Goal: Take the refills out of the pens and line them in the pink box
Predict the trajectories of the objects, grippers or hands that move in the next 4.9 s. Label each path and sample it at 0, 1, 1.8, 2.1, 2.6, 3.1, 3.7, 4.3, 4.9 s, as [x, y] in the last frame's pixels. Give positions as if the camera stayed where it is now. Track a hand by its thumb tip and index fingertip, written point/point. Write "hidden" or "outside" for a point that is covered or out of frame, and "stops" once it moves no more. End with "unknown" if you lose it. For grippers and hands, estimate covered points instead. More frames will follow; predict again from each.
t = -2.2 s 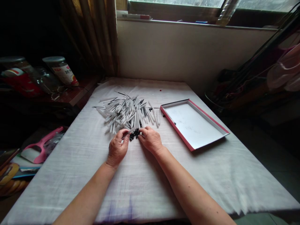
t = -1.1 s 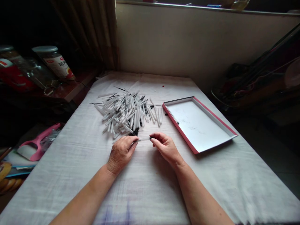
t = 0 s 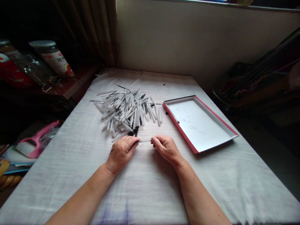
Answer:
translucent white pen: [143, 141] [140, 143] [143, 141] [144, 143] [152, 153] [173, 178] [191, 191] [164, 157] [149, 148]
small black pen tip: [152, 142] [151, 140] [156, 136] [155, 136] hidden hidden hidden hidden hidden
left hand: [137, 143]/[140, 140] [137, 143]/[140, 139] [136, 141]/[135, 141] [136, 141]/[134, 140] [136, 141]/[136, 139] [118, 133]/[116, 132] [126, 136]/[125, 133] [138, 141]/[138, 138] [137, 143]/[138, 141]
right hand: [152, 138]/[152, 146] [153, 140]/[151, 140] [156, 136]/[155, 138] [156, 135]/[155, 139] [156, 134]/[155, 136] [161, 132]/[162, 132] [163, 133]/[163, 133] [162, 133]/[161, 134] [152, 144]/[148, 145]

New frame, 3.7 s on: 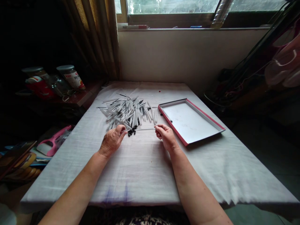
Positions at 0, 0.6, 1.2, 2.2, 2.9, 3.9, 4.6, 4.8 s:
translucent white pen: [147, 129] [144, 129] [139, 131] [162, 106] [153, 109] stops
translucent white pen: [155, 115] [155, 115] [155, 115] [155, 115] [155, 115] [138, 126] [119, 127] [121, 127]
left hand: [126, 132]/[126, 130] [135, 135]/[136, 134] [135, 138]/[137, 137] [133, 134]/[135, 133] [133, 135]/[136, 135] [131, 135]/[132, 126] [116, 126]/[116, 123] [118, 127]/[119, 123]
right hand: [155, 127]/[156, 128] [154, 128]/[154, 130] [147, 138]/[144, 139] [170, 113]/[169, 115] [162, 111]/[162, 111] [146, 125]/[144, 125] [128, 116]/[125, 117] [127, 115]/[124, 116]

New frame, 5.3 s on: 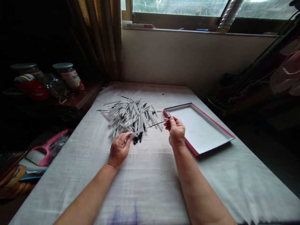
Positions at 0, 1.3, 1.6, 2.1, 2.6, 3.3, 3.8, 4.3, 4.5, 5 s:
translucent white pen: [132, 134] [134, 136] [135, 135] [142, 140] [143, 141] [145, 142] stops
small black pen tip: hidden hidden [140, 137] [154, 139] [153, 139] [153, 142] stops
left hand: [130, 138]/[133, 134] [131, 139]/[133, 135] [131, 139]/[133, 135] [136, 144]/[139, 139] [136, 144]/[139, 140] [138, 145]/[141, 141] stops
right hand: [171, 116]/[168, 117] [141, 143]/[139, 140] [142, 138]/[139, 138] [155, 139]/[153, 136] [154, 139]/[152, 137] [154, 140]/[152, 144] [154, 142]/[152, 141] [155, 141]/[153, 142] [154, 142]/[153, 141] [155, 142]/[154, 145]

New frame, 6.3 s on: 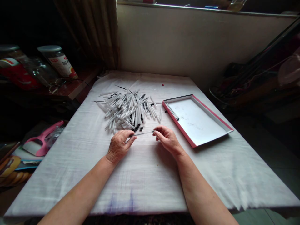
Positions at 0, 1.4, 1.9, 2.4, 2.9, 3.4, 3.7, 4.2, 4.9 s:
translucent white pen: [142, 133] [152, 134] [151, 134] [152, 132] [151, 133] [147, 136] [147, 137] [162, 115] [174, 109]
left hand: [136, 137]/[134, 136] [125, 128]/[123, 123] [126, 127]/[126, 125] [128, 131]/[127, 129] [135, 133]/[134, 131] [138, 135]/[136, 133] [138, 137]/[136, 135] [136, 132]/[134, 126] [137, 133]/[136, 132]
right hand: [154, 132]/[153, 132] [155, 130]/[154, 134] [155, 131]/[153, 133] [157, 128]/[155, 131] [157, 130]/[156, 132] [153, 135]/[152, 135] [153, 136]/[151, 137] [168, 119]/[165, 118] [176, 112]/[173, 111]

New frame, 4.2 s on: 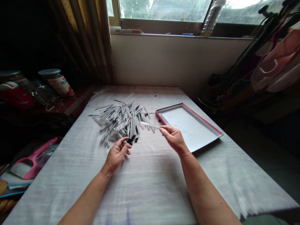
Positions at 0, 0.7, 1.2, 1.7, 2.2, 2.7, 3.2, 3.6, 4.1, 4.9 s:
translucent white pen: [151, 126] [166, 119] stops
translucent white pen: [155, 121] [155, 121] [155, 121] [154, 122] [145, 134] [133, 145] [113, 138] [115, 137] [127, 137] [128, 138]
thin black pen refill: hidden hidden hidden hidden hidden hidden [124, 121] [122, 118] [148, 128] [149, 132]
left hand: [130, 144]/[129, 138] [132, 145]/[132, 144] [132, 145]/[132, 145] [132, 146]/[132, 144] [131, 147]/[129, 137] [129, 146]/[129, 140] [109, 137]/[112, 135] [113, 137]/[113, 135] [121, 142]/[123, 137] [122, 143]/[124, 138]
right hand: [160, 129]/[158, 128] [169, 121]/[167, 120] [169, 117]/[167, 116] [155, 126]/[156, 122] [151, 139]/[146, 134] [141, 145]/[135, 143] [124, 123]/[125, 125] [126, 122]/[127, 123] [159, 124]/[160, 125] [161, 127]/[161, 130]

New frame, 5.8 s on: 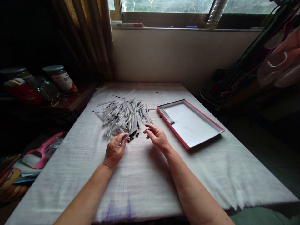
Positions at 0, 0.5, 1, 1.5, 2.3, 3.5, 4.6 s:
translucent white pen: [131, 133] [133, 135] [133, 135] [137, 138] stops
small black pen tip: hidden hidden [141, 133] [150, 134] [147, 137] [148, 140] [150, 136]
left hand: [127, 139]/[129, 134] [128, 139]/[129, 136] [128, 139]/[129, 136] [131, 142]/[132, 139] [132, 143]/[135, 140] stops
right hand: [146, 131]/[141, 127] [141, 134]/[140, 134] [143, 134]/[140, 133] [150, 134]/[150, 135] [147, 138]/[146, 138] [149, 137]/[149, 142] [150, 137]/[149, 136]

